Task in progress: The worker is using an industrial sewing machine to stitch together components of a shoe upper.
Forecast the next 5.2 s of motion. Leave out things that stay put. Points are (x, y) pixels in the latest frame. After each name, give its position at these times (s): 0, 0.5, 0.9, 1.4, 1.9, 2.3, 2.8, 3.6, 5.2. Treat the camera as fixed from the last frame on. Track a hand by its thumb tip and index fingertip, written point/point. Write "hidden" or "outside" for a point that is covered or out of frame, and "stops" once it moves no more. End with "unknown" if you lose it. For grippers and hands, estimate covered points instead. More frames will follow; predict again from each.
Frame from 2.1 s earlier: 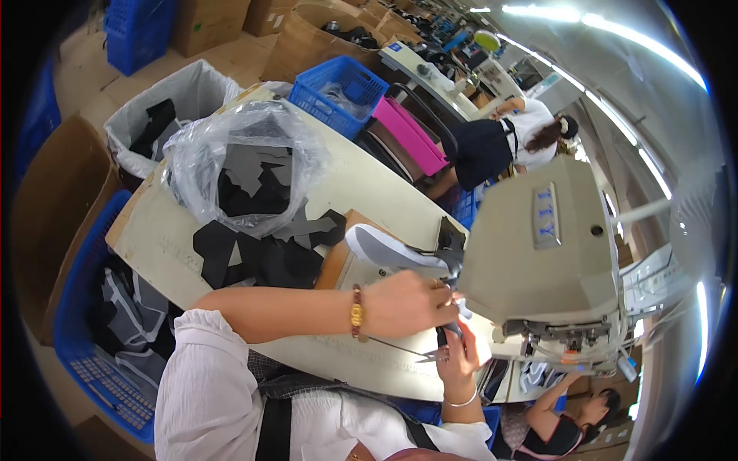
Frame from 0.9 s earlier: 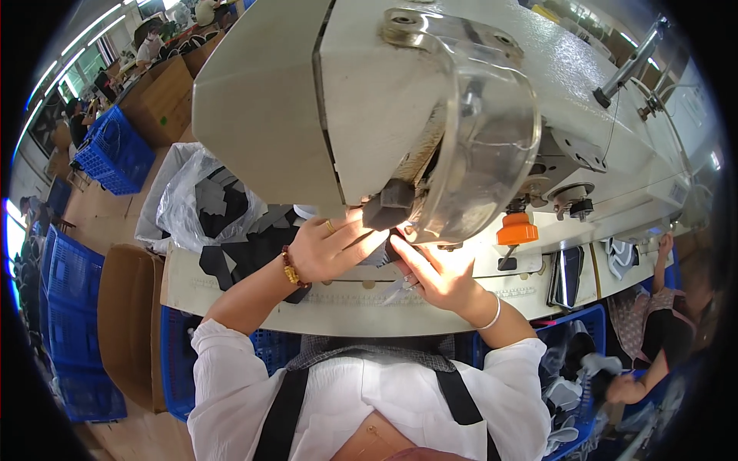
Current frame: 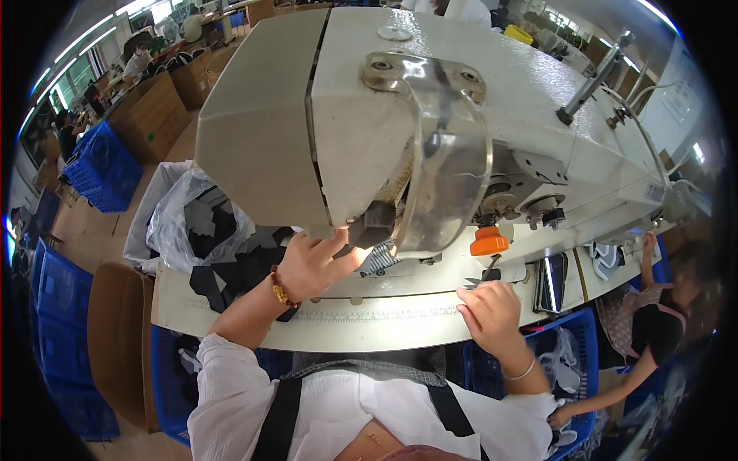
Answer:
grey, white and black shoe upper: (374, 258) (375, 257) (371, 254) (371, 261) (383, 261) (381, 254) (368, 255) (372, 253) (356, 275)
metal thread snips: (477, 285) (495, 295) (495, 295) (495, 295) (478, 285) (453, 304) (394, 242) (462, 293) hidden
left hand: (347, 255)/(359, 249) (358, 278)/(372, 265) (361, 278)/(373, 268) (353, 282)/(370, 266) (359, 242)/(357, 241) (358, 242)/(357, 237) (359, 245)/(365, 230) (347, 267)/(371, 251) (342, 262)/(352, 252)
right hand: (462, 305)/(463, 291) (388, 248)/(391, 236) (386, 249)/(378, 232) (418, 267)/(419, 256) (480, 297)/(482, 284) (462, 300)/(460, 292) (399, 250)/(406, 237) (462, 300)/(469, 288) (392, 278)/(381, 267)

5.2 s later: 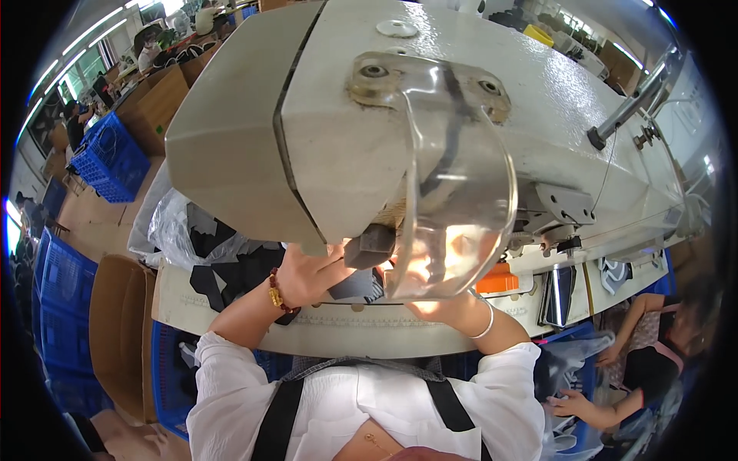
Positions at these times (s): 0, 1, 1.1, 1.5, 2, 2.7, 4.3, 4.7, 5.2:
grey, white and black shoe upper: (357, 284) (363, 286) (366, 283) (348, 291) (354, 292) (355, 289) (359, 265) (367, 258) (364, 244)
left hand: (343, 270)/(354, 260) (344, 286)/(355, 278) (346, 281)/(352, 275) (344, 276)/(342, 270) (345, 281)/(350, 276) (342, 273)/(355, 269) (351, 271)/(356, 259) (358, 265)/(353, 256) (344, 241)/(361, 232)
right hand: (394, 287)/(383, 276) (395, 280)/(395, 278) (392, 284)/(393, 280) (383, 293)/(390, 277) (383, 286)/(391, 274) (391, 276)/(396, 261) (681, 207)/(683, 191) (672, 251)/(686, 239) (377, 259)/(385, 216)

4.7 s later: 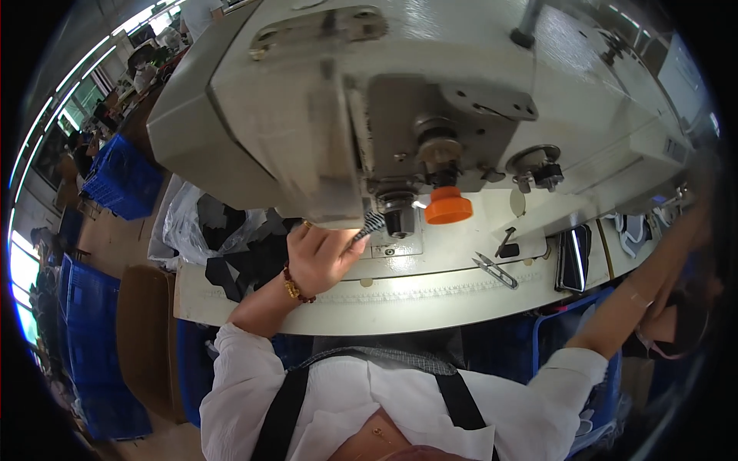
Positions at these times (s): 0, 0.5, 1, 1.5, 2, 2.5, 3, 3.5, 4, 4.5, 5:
grey, white and black shoe upper: (364, 229) (360, 216) (360, 214) (348, 205) (358, 204) (364, 206) (364, 206) (360, 203) (370, 191) (382, 199) (361, 202)
metal thread snips: (496, 270) (498, 271) (500, 272) (443, 279) (379, 240) (382, 233) (420, 263) (438, 219) hidden hidden hidden
left hand: (358, 237)/(350, 228) (341, 214)/(353, 203) (340, 213)/(348, 208) (342, 207)/(351, 201) (351, 211)/(356, 204) (353, 211)/(359, 201) (350, 210)/(356, 203) (350, 210)/(356, 201) (340, 209)/(346, 201) (338, 208)/(345, 203) (345, 211)/(349, 203)
right hand: (686, 200)/(698, 187) (375, 229)/(379, 186) (461, 279)/(468, 255) (449, 284)/(447, 260) (377, 251)/(384, 208) (382, 241)/(383, 205) (407, 218)/(398, 201) (391, 173)/(394, 188) (418, 180)/(417, 178) (395, 172)/(389, 180) (378, 166)/(363, 163)

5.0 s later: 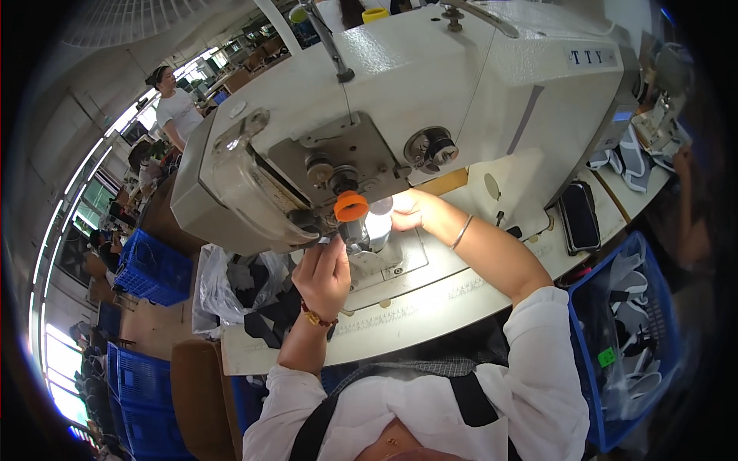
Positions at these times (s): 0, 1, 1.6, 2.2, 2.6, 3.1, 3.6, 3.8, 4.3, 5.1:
grey, white and black shoe upper: (355, 234) (361, 236) (345, 241) (380, 255) (387, 257) (388, 260) (374, 264) (366, 260) (372, 262) (379, 270)
metal thread snips: hidden hidden (492, 246) (475, 247) (475, 247) (475, 247) hidden hidden hidden hidden
left hand: (340, 243)/(339, 235) (375, 260)/(376, 243) (373, 264)/(371, 255) (365, 270)/(366, 257) (366, 276)/(368, 268) (370, 284)/(370, 276) (368, 283)/(366, 278) (368, 289)/(366, 285) stops
right hand: (364, 199)/(352, 201) (404, 210)/(399, 210) (504, 252)/(504, 232) (655, 68)/(653, 56) (662, 76)/(663, 70) (662, 69)/(665, 62) (411, 277)/(384, 254) (406, 285)/(380, 260) (402, 240)/(382, 234) (409, 268)/(395, 255)

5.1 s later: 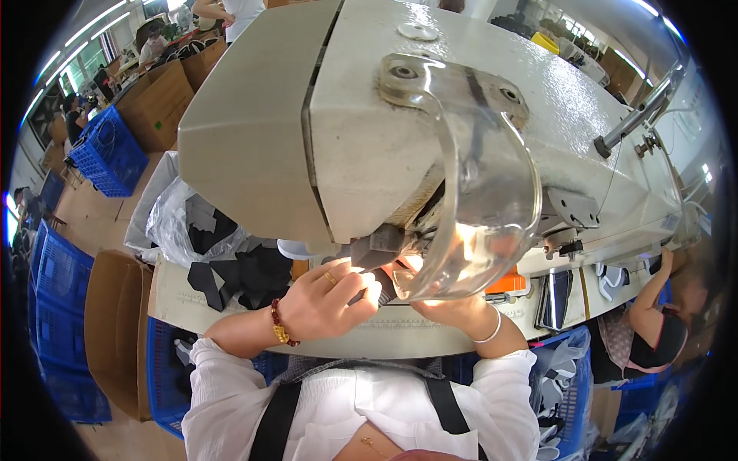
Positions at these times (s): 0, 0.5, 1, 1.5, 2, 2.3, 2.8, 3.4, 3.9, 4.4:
grey, white and black shoe upper: (375, 279) (384, 282) (359, 286) (365, 283) (370, 274) hidden hidden hidden hidden hidden
left hand: (360, 301)/(363, 297) (357, 298)/(362, 292) (332, 276)/(350, 264) (335, 284)/(353, 277) (343, 276)/(347, 270) (345, 265)/(346, 258) (338, 271)/(343, 272) (339, 272)/(338, 275) (337, 263)/(356, 256) (341, 262)/(348, 255)
right hand: (400, 286)/(394, 268) (416, 266)/(397, 251) (395, 294)/(401, 284) (409, 292)/(390, 255) (393, 272)/(386, 244) (417, 272)/(397, 261) (397, 277)/(390, 269) (404, 292)/(385, 256) (395, 273)/(388, 255) (397, 282)/(391, 256)

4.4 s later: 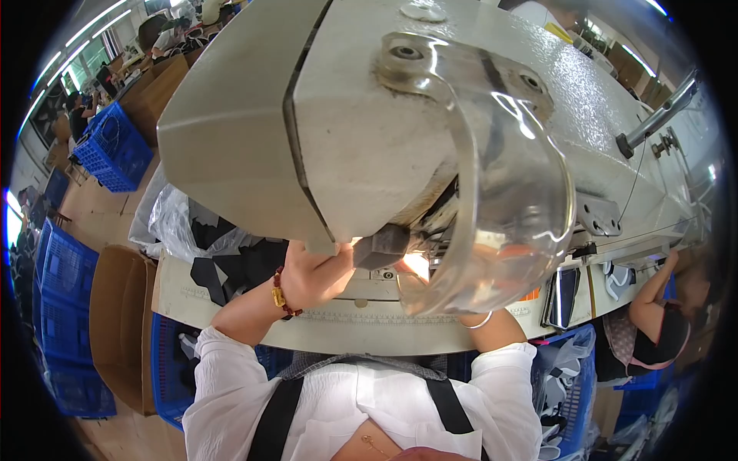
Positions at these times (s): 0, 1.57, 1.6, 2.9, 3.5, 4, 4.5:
grey, white and black shoe upper: hidden hidden hidden (374, 255) (323, 213) (318, 185) (257, 116)
left hand: (346, 257)/(353, 250) (357, 255)/(364, 239) (357, 254)/(363, 237) (351, 235)/(352, 218) (296, 188)/(294, 185) (270, 162)/(275, 165) (191, 103)/(196, 93)
right hand: (403, 277)/(397, 251) (414, 270)/(401, 247) (414, 268)/(400, 246) (432, 268)/(441, 260) (493, 304)/(494, 291) (499, 300)/(497, 288) (500, 297)/(498, 287)

